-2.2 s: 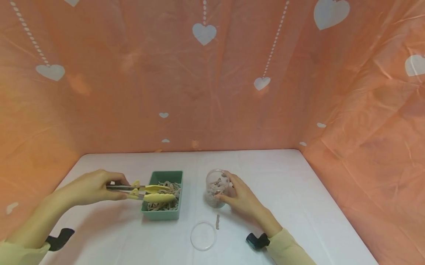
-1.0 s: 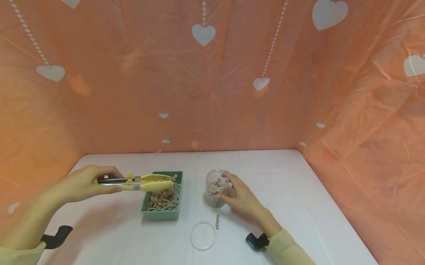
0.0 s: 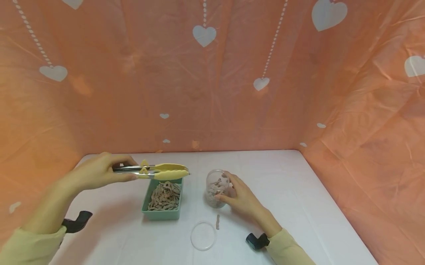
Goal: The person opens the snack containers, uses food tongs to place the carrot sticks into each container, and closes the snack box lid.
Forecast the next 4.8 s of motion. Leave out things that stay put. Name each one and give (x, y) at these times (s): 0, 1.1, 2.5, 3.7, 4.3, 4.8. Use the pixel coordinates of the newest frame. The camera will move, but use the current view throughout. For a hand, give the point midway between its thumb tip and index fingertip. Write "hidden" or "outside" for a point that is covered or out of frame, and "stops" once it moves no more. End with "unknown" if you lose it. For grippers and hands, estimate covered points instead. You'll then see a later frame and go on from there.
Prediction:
metal tongs with yellow tips: (137, 172) (181, 170) (131, 177) (136, 183) stops
bunch of brownish snack sticks: (176, 172) (219, 176) hidden hidden hidden hidden
left hand: (134, 176) (177, 173) (130, 181) (133, 190) (136, 189) (132, 190)

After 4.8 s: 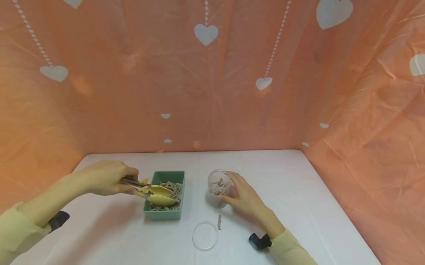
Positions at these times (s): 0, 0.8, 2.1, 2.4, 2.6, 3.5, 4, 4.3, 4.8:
metal tongs with yellow tips: (136, 187) (132, 184) (130, 175) (137, 170) (146, 167) (175, 165) (181, 171) stops
bunch of brownish snack sticks: (167, 196) (166, 188) (171, 175) (179, 170) (187, 167) (217, 164) (220, 171) (220, 172) (220, 174)
left hand: (132, 192) (128, 188) (129, 178) (135, 174) (142, 171) (172, 168) (177, 174) stops

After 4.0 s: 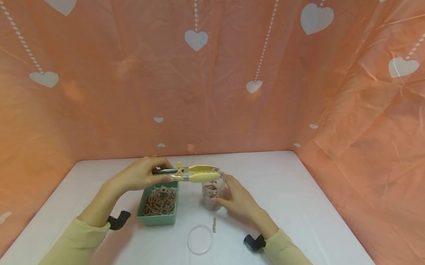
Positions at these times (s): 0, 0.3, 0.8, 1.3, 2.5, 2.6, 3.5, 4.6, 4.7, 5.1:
metal tongs with yellow tips: (174, 174) (175, 176) (176, 176) (175, 175) (109, 182) (106, 185) (105, 195) stops
bunch of brownish snack sticks: (213, 173) (213, 175) (214, 177) (215, 184) hidden hidden hidden hidden hidden hidden
left hand: (170, 178) (172, 179) (173, 179) (172, 178) (112, 178) (109, 181) (102, 190) (98, 189) (99, 186) (121, 178)

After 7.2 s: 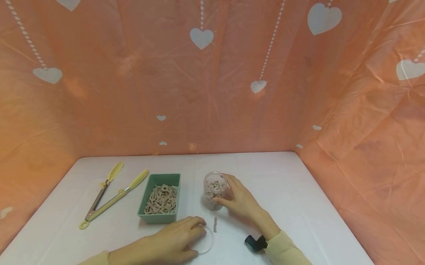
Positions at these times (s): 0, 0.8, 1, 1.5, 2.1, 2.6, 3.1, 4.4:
clear round plastic lid: (201, 239) (195, 212) (195, 197) (205, 175) (215, 180) stops
left hand: (200, 245) (195, 216) (195, 201) (204, 176) (215, 180) stops

